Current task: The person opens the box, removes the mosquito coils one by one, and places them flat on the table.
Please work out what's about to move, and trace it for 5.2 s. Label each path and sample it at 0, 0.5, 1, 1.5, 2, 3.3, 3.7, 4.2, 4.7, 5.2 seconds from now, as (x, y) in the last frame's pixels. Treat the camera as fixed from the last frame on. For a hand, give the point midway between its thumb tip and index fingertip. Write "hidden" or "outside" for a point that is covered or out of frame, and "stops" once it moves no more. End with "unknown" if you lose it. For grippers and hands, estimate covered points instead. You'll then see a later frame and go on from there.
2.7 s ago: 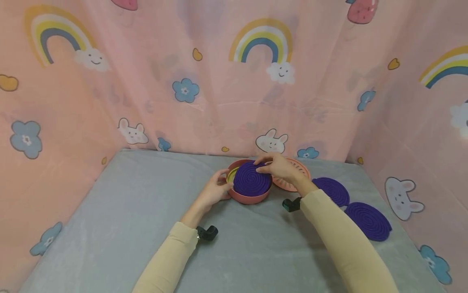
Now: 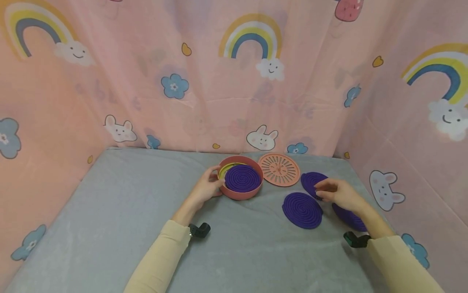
left hand: (230, 173) (230, 174) (230, 173) (230, 173) (229, 174) (237, 163) (244, 164) (246, 167) stops
right hand: (321, 189) (306, 174) (283, 169) (267, 173) (264, 175) (260, 176) stops

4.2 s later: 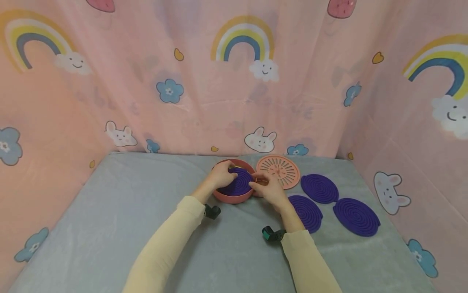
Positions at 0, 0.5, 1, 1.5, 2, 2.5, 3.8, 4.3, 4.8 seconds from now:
purple mosquito coil: (235, 181) (237, 181) (236, 181) (235, 178) (235, 179) (232, 175) (156, 172) (142, 182) (141, 182)
left hand: (243, 170) (243, 170) (244, 171) (241, 167) (241, 170) (235, 163) (159, 162) (144, 173) (142, 174)

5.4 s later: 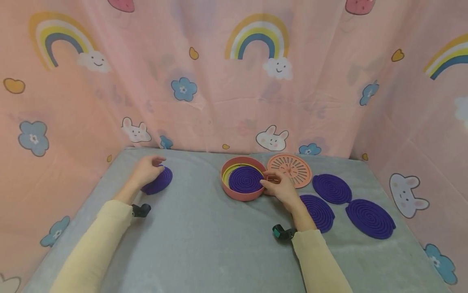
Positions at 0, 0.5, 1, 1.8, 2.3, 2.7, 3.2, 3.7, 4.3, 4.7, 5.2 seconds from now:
purple mosquito coil: (246, 179) (246, 179) (246, 179) (246, 179) (245, 180) (246, 179) (246, 177) (245, 173) (229, 162) (209, 160) (195, 165)
left hand: (172, 163) (200, 157) (229, 161) (252, 163) (254, 168) (252, 164) (255, 166) (251, 161) (234, 152) (214, 150) (198, 156)

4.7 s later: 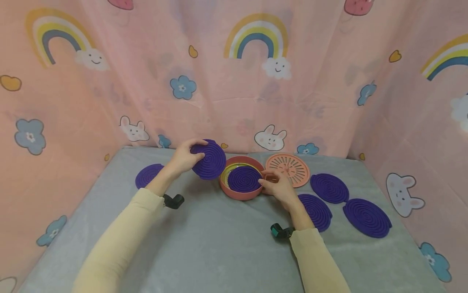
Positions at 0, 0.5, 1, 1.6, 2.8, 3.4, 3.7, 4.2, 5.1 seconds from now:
purple mosquito coil: (208, 160) (193, 164) (191, 175) stops
left hand: (213, 149) (197, 155) (195, 166) (191, 161) (232, 154) (251, 164) (252, 165) stops

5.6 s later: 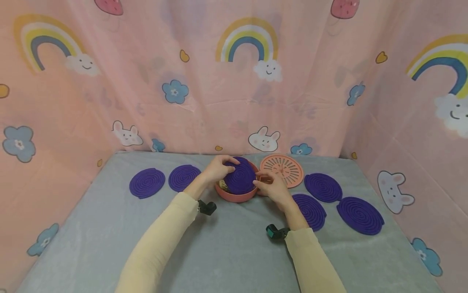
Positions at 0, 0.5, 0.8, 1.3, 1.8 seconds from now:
purple mosquito coil: (239, 175) (227, 169) (215, 169) (185, 171) (169, 189)
left hand: (244, 166) (230, 159) (219, 159) (188, 160) (172, 179)

